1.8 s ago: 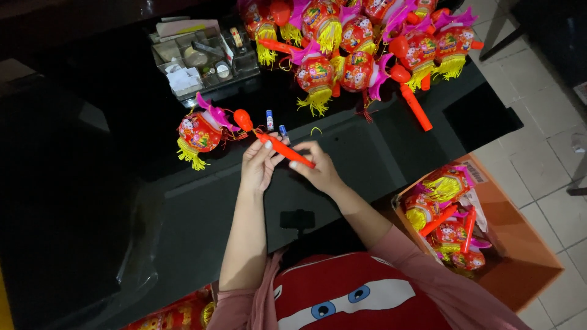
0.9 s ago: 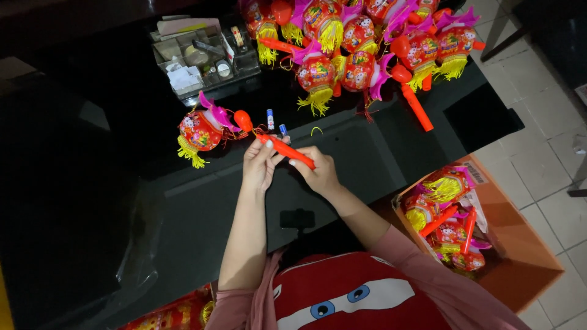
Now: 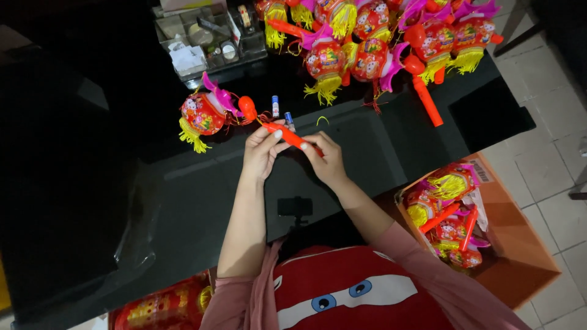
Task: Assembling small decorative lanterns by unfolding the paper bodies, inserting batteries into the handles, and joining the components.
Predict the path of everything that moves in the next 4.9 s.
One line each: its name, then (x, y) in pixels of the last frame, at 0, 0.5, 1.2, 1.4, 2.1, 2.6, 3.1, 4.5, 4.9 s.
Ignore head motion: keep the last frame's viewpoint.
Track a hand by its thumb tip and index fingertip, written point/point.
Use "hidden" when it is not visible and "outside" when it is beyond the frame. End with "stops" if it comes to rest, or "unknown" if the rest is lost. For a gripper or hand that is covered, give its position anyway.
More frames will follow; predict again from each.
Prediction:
red lantern with pink roof and yellow tassel: (204, 114) (204, 114) (204, 114) (204, 114) (204, 114) (219, 117) (273, 157) (294, 147) (340, 135)
red plastic lantern handle: (293, 138) (295, 140) (296, 141) (296, 141) (296, 143) (303, 149) (319, 125) (335, 131) (365, 140)
left hand: (281, 133)/(282, 120) (285, 135)/(287, 123) (286, 134)/(286, 123) (291, 139)/(290, 126) (286, 133)/(286, 125) (291, 152)/(294, 138) (274, 182)/(234, 106) (292, 153)/(272, 101) (323, 130)/(306, 94)
right hand: (303, 144)/(302, 140) (300, 148)/(299, 141) (298, 150)/(303, 140) (306, 152)/(302, 145) (294, 153)/(298, 140) (313, 150)/(310, 157) (334, 125)/(326, 116) (311, 149)/(321, 99) (336, 132)/(355, 89)

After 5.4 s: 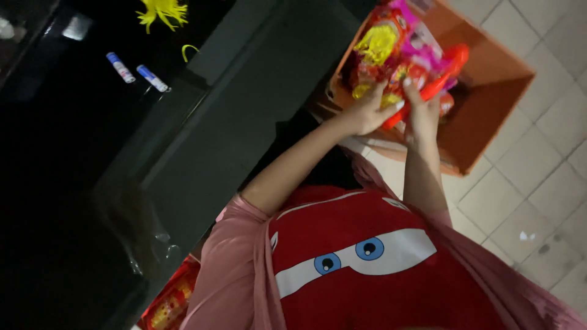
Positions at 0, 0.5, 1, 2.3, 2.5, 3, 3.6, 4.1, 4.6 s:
red lantern with pink roof and yellow tassel: (408, 75) (478, 212) stops
red plastic lantern handle: (431, 89) (438, 147) hidden hidden hidden hidden hidden hidden hidden
red lantern with pink roof and yellow tassel: hidden hidden (371, 0) (331, 73) (320, 78) (328, 58) (319, 65) (319, 86) (339, 86)
left hand: (400, 109)/(388, 79) (385, 116)/(382, 95) (331, 147)/(344, 129) (349, 117)/(310, 57) (339, 121)/(305, 72) (299, 116)/(302, 124) (319, 115)/(318, 104) (276, 112)/(250, 69) (298, 136)/(294, 128)
right hand: (400, 71)/(424, 66) (440, 65)/(452, 67) (376, 20)/outside (381, 62)/(377, 62) (361, 63)/(360, 61) (384, 48)/(385, 40) (364, 49)/(373, 46) (365, 67)/(372, 60) (367, 61)/(399, 56)

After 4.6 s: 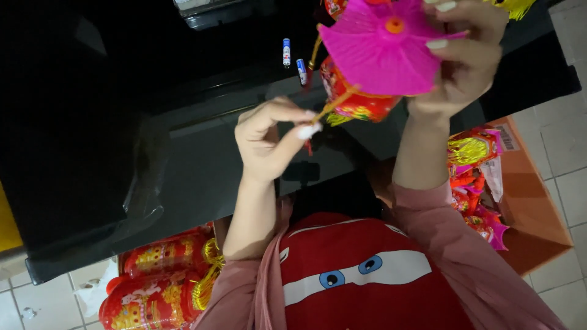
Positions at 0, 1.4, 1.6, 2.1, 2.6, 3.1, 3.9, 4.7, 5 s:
red lantern with pink roof and yellow tassel: (369, 75) (404, 91) (403, 84) (398, 59) (392, 59) (360, 84) (366, 67) (383, 91) (399, 89)
red plastic lantern handle: hidden (352, 54) (341, 49) (336, 42) (331, 33) (315, 41) (292, 51) (345, 161) (380, 150)
left hand: (314, 125)/(311, 117) (308, 86)/(293, 69) (394, 113)/(356, 76) (368, 74)/(362, 75) (376, 129)/(354, 141) (360, 134)/(343, 64) (342, 111)/(317, 102) (342, 109)/(338, 104) (328, 101)/(324, 76)
right hand: (400, 52)/(439, 49) (424, 90)/(424, 72) (444, 56)/(444, 28) (446, 46)/(444, 9) (436, 47)/(426, 2) (435, 64)/(408, 24) (378, 97)/(382, 56) (391, 87)/(374, 35) (401, 95)/(374, 44)

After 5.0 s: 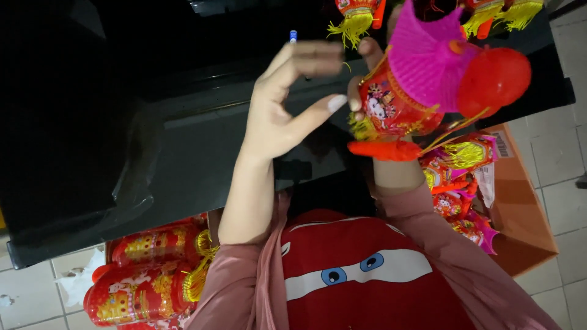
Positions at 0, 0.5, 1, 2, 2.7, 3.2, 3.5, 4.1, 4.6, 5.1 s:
red lantern with pink roof and yellow tassel: (406, 90) (405, 99) (397, 88) (342, 90) (316, 95) (302, 103) (305, 103) (258, 101) (297, 183) (264, 144)
red plastic lantern handle: (383, 149) (402, 149) (401, 141) (251, 157) (286, 133) (278, 140) (274, 164) (323, 125) (334, 128) (320, 80)
left hand: (342, 96)/(339, 70) (336, 112)/(331, 108) (325, 88)/(314, 72) (256, 142)/(271, 83) (271, 113)/(305, 50) (185, 101)/(263, 32) (191, 149)/(282, 67) (305, 197)/(289, 76) (252, 215)/(270, 102) (246, 148)/(256, 117)
right hand: (408, 96)/(385, 44) (422, 93)/(378, 37) (423, 89)/(370, 33) (399, 76)/(338, 54) (335, 128)/(323, 123) (309, 129)/(321, 144) (305, 147)/(301, 117) (307, 130)/(310, 118) (329, 117)/(308, 112) (319, 79)/(305, 79)

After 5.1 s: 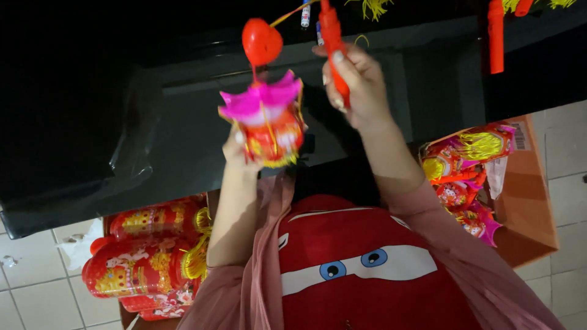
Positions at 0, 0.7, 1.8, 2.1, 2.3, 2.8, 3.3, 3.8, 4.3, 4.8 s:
red lantern with pink roof and yellow tassel: (269, 126) (240, 111) (202, 97) stops
red plastic lantern handle: (336, 57) (318, 77) (318, 79) (317, 78) (324, 81) (321, 77) (323, 78) (319, 76) (321, 79) (337, 78)
left hand: (249, 130)/(261, 94) (231, 96)/(208, 74) (304, 60)/(310, 49) (294, 58)/(304, 47) (299, 59)/(306, 48) (298, 59)/(306, 47) (293, 57)/(301, 46) (295, 58)/(302, 46) (291, 56)/(299, 45) (285, 51)/(295, 43)
right hand: (335, 55)/(318, 54) (321, 65)/(306, 67) (330, 104)/(325, 92) (338, 100)/(326, 93) (334, 99)/(339, 86) (335, 101)/(342, 80) (347, 105)/(360, 67) (347, 99)/(347, 74) (339, 103)/(356, 70) (339, 97)/(339, 84)

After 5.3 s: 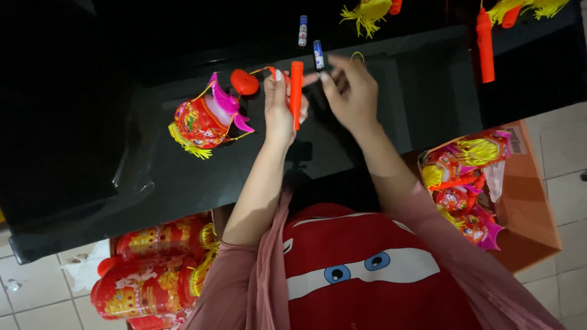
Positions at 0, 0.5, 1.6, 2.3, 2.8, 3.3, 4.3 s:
red lantern with pink roof and yellow tassel: (204, 121) (204, 121) (204, 121) (204, 121) (204, 121) (204, 121) (217, 108)
red plastic lantern handle: (296, 94) (304, 87) (308, 95) (307, 96) (302, 100) (307, 97) (332, 82)
blue and white battery: (303, 30) (303, 30) (303, 30) (321, 67) (317, 77) (325, 69) (326, 59)
left hand: (277, 74)/(287, 82) (291, 76)/(291, 79) (296, 80)/(295, 81) (294, 78)/(295, 75) (290, 80)/(292, 79) (293, 81)/(295, 80) (303, 53)/(309, 46)
right hand: (325, 75)/(328, 61) (332, 64)/(336, 64) (295, 26)/outside (322, 61)/(326, 42) (321, 76)/(324, 59) (324, 66)/(330, 50) (333, 83)/(330, 69)

